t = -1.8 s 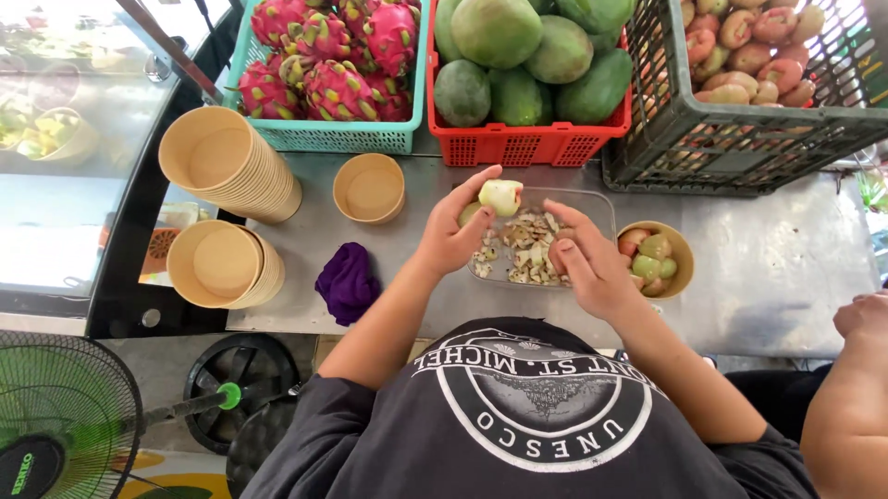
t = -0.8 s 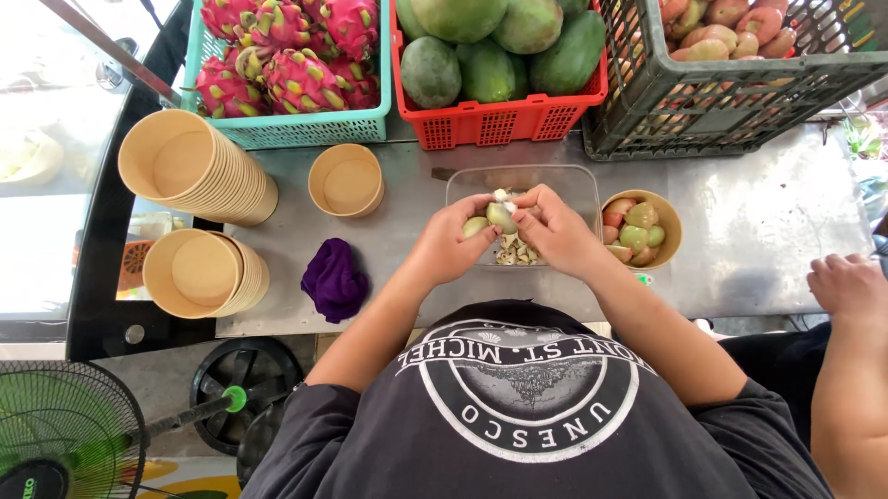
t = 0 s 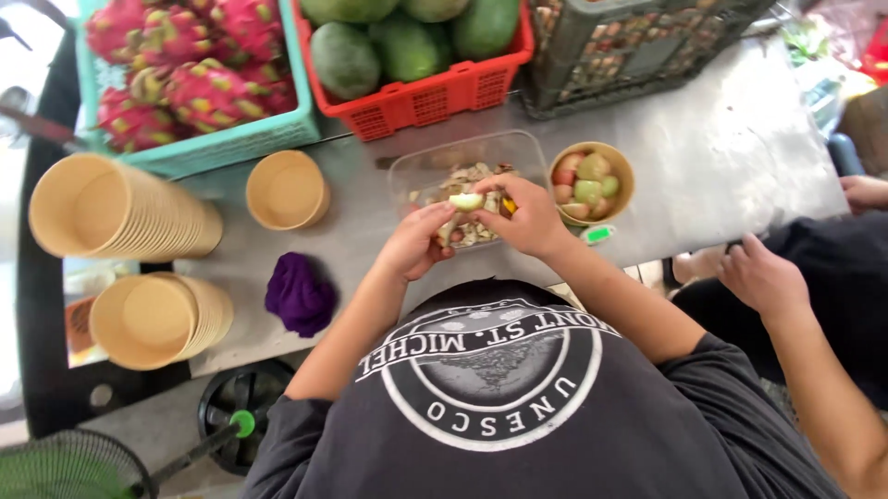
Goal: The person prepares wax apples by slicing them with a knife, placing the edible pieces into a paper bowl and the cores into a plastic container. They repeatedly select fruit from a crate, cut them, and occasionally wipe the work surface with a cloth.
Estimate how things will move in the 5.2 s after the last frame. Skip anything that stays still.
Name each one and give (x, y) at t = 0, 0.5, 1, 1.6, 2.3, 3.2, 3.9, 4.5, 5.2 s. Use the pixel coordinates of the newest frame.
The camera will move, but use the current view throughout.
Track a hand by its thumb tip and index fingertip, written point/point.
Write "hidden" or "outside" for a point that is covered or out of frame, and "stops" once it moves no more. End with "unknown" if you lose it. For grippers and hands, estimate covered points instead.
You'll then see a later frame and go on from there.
yellow-handled paring knife: (505, 202) (622, 166) (563, 183) (459, 212) (405, 215) (336, 252) (493, 179) (571, 177) (580, 186)
pale green wax apple wedge: (468, 201) (614, 191) stops
green-pink wax apple wedge: (447, 229) (439, 214) (454, 192) (441, 193) (401, 221) (270, 301) (277, 233) (543, 168) (562, 189)
left hand: (449, 207)/(465, 204) (420, 195)/(445, 196) (438, 196)/(454, 165) (429, 208)/(443, 169) (394, 230)/(400, 204) (268, 300)/(266, 271) (266, 235)/(274, 200) (469, 219)/(452, 182) (355, 240)/(356, 243)
right hand: (483, 213)/(487, 185) (620, 194)/(626, 179) (518, 226)/(512, 185) (473, 230)/(457, 184) (429, 230)/(400, 205) (347, 259)/(321, 243) (480, 185)/(483, 162) (541, 186)/(558, 150) (555, 192)/(570, 183)

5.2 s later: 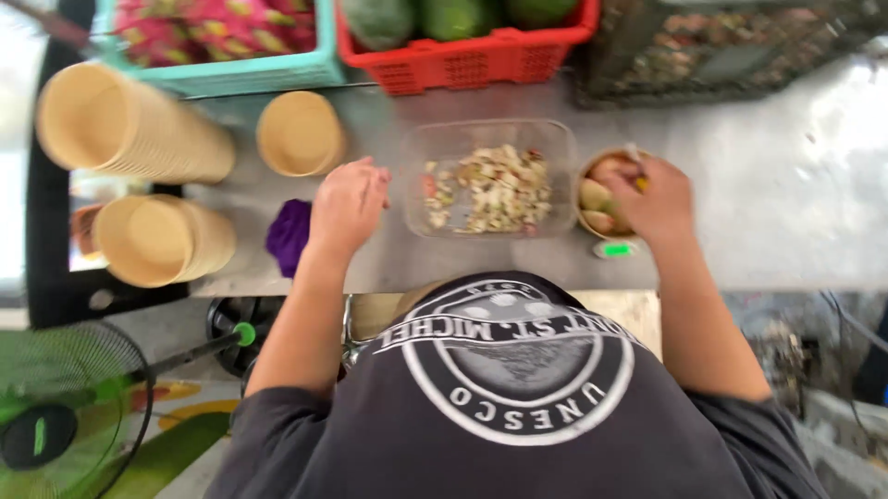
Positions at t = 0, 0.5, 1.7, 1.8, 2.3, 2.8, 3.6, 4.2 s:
yellow-handled paring knife: (638, 172) (628, 188) (811, 165) (780, 171) (537, 178) (506, 175) (517, 163) (523, 151)
green-pink wax apple wedge: (617, 172) hidden (658, 163) stops
large pink-green wax apple: hidden hidden outside outside (513, 148) (484, 156) (487, 158) (454, 137)
left hand: (383, 189)/(384, 193) (309, 128)/(260, 56) outside outside (491, 132)/(513, 107) (464, 150)/(477, 118) (467, 143)/(479, 123) (429, 142)/(444, 127)
right hand: (608, 174)/(627, 167) (601, 182)/(620, 137) (798, 173)/(797, 134) (796, 167)/(783, 125) (552, 201)/(558, 137) (517, 206)/(514, 146) (515, 165)/(508, 144) (529, 163)/(517, 151)

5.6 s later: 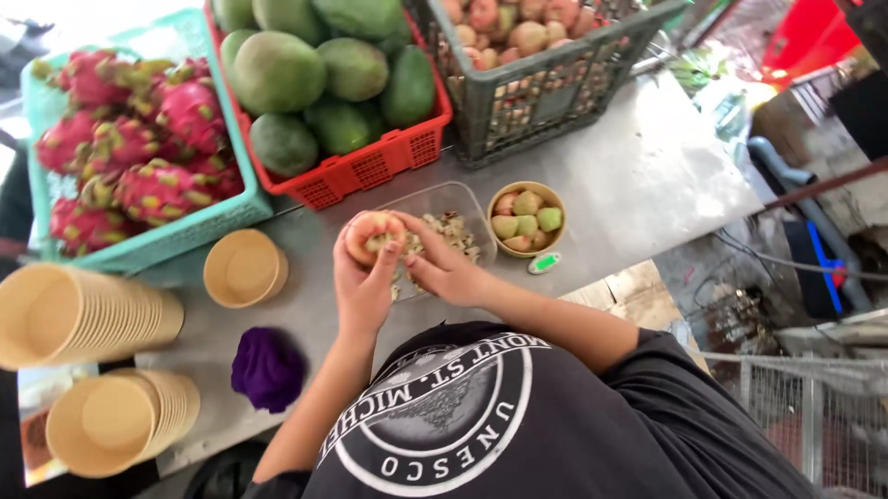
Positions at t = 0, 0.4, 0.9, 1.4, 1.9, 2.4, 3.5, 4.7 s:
yellow-handled paring knife: hidden hidden hidden (458, 246) (434, 279) (413, 275) (439, 255) (388, 259)
large pink-green wax apple: (375, 237) (379, 247) (381, 255) (362, 252) (365, 259) (359, 274) (344, 271) (373, 272)
left hand: (390, 244)/(370, 218) (388, 243)/(374, 226) (392, 250)/(388, 234) (359, 242)/(364, 232) (378, 263)/(379, 227) (407, 278)/(392, 235) (384, 266)/(377, 238) (365, 257)/(390, 241)
right hand: (406, 258)/(393, 217) (403, 265)/(396, 225) (412, 271)/(398, 223) (450, 232)/(438, 224) (432, 268)/(400, 228) (426, 285)/(401, 226) (435, 247)/(419, 230) (403, 271)/(397, 249)

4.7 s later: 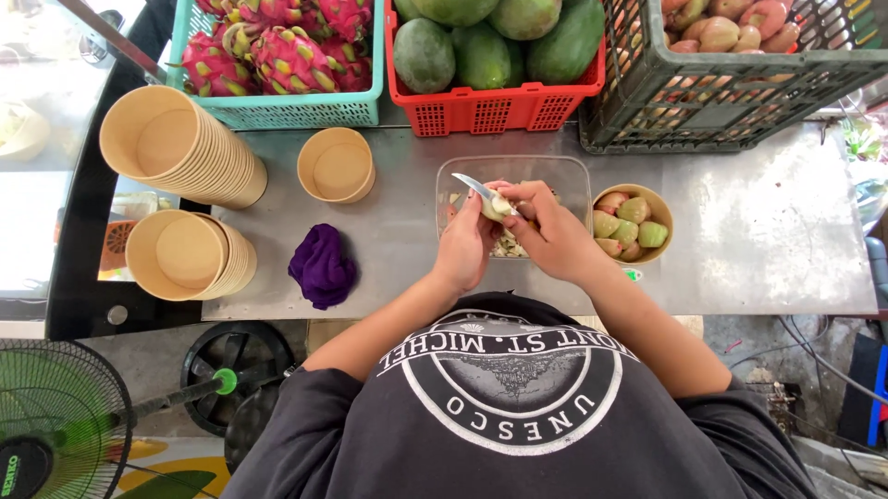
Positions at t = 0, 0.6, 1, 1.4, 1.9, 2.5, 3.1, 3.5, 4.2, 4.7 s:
yellow-handled paring knife: (499, 202) (543, 226) (563, 238) (649, 242) (636, 228) (726, 201) (563, 253) (546, 241) (526, 222) (512, 209)
large pink-green wax apple: (494, 207) (500, 209) (535, 224) (633, 238) (629, 244) stops
white-fleshed wax apple half: hidden hidden hidden (497, 220) (497, 220) (505, 206) (514, 191) (516, 210) stops
left hand: (474, 193)/(504, 186) (497, 203)/(507, 168) (532, 263)/(534, 192) (509, 244)/(509, 181) (497, 240)/(494, 189) (475, 233)/(476, 203) (516, 219)/(524, 166) (522, 236)/(531, 181) (526, 234)/(523, 184) (526, 227)/(524, 196)
right hand: (510, 219)/(512, 196) (554, 211)/(572, 168) (532, 234)/(538, 214) (627, 247)/(633, 235) (623, 252)/(638, 235) (695, 202)/(695, 181) (568, 240)/(552, 198) (542, 245)/(537, 192) (535, 243)/(527, 191) (525, 231)/(529, 194)

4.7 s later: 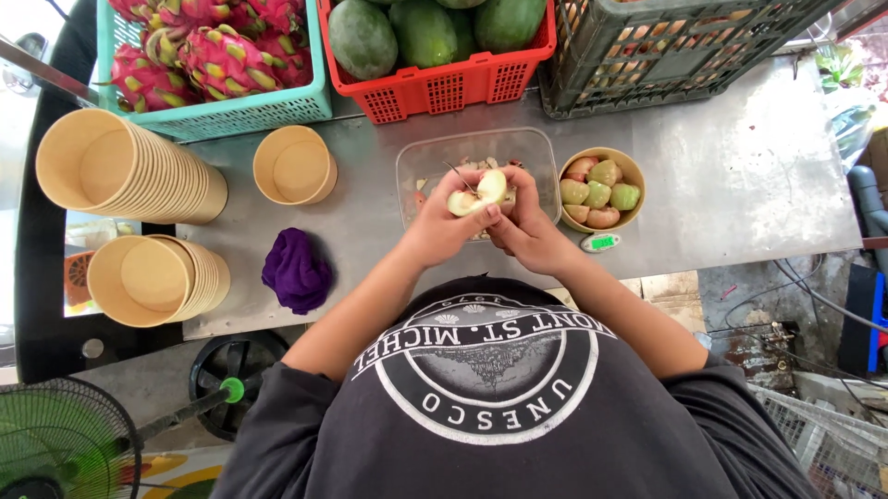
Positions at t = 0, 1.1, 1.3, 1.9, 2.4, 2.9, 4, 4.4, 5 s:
yellow-handled paring knife: (479, 194) (488, 235) (482, 232) (463, 197) (530, 194) (550, 164) (533, 181) (487, 196) (473, 189)
white-fleshed wax apple half: (477, 193) (469, 205) (468, 206) (474, 219) (465, 197) hidden (491, 199) (464, 177) (460, 172)
left hand: (495, 211)/(491, 179) (468, 232)/(462, 176) (468, 236)/(465, 181) (468, 230)/(472, 194) (445, 201)/(474, 173) (455, 216)/(459, 202) (476, 182)/(492, 164) (443, 172)/(465, 146) (442, 181)/(464, 153)
right hand: (493, 215)/(495, 177) (499, 247)/(494, 187) (495, 246)/(489, 198) (488, 225)/(486, 204) (532, 182)/(511, 160) (554, 181)/(556, 136) (511, 185)/(504, 176) (500, 211)/(494, 163) (481, 206)/(480, 173)

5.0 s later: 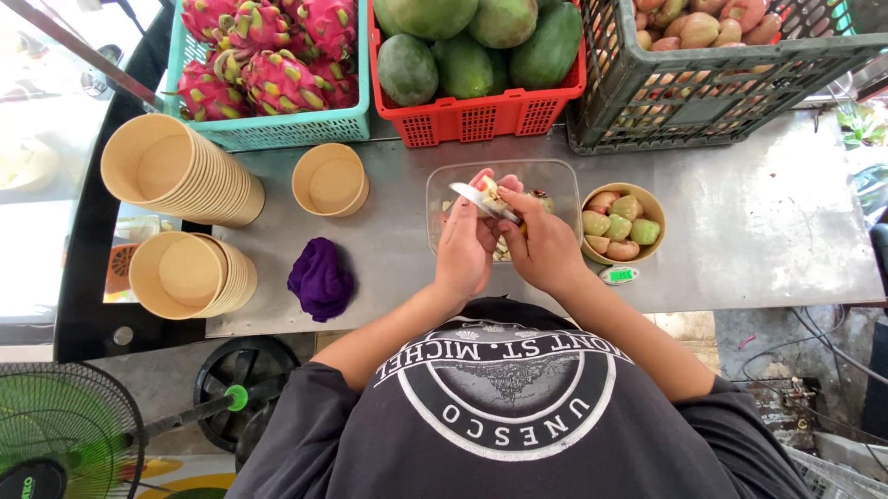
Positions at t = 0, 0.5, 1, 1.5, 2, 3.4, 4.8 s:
yellow-handled paring knife: (499, 209) (520, 206) (601, 207) (665, 208) (673, 211) (617, 194) (531, 224)
white-fleshed wax apple half: (488, 193) (488, 201) (494, 200) (624, 197) (641, 203) (601, 200) (609, 198)
left hand: (471, 200)/(493, 175) (461, 197)/(492, 178) (486, 205)/(490, 176) (508, 251)/(501, 197) (499, 252)/(499, 213) (487, 258)/(489, 225) (496, 195)/(510, 160)
right hand: (506, 226)/(507, 195) (513, 206)/(509, 200) (543, 209)/(535, 195) (637, 188)/(650, 187) (649, 201)/(652, 194) (605, 210)/(609, 193) (536, 240)/(538, 187)

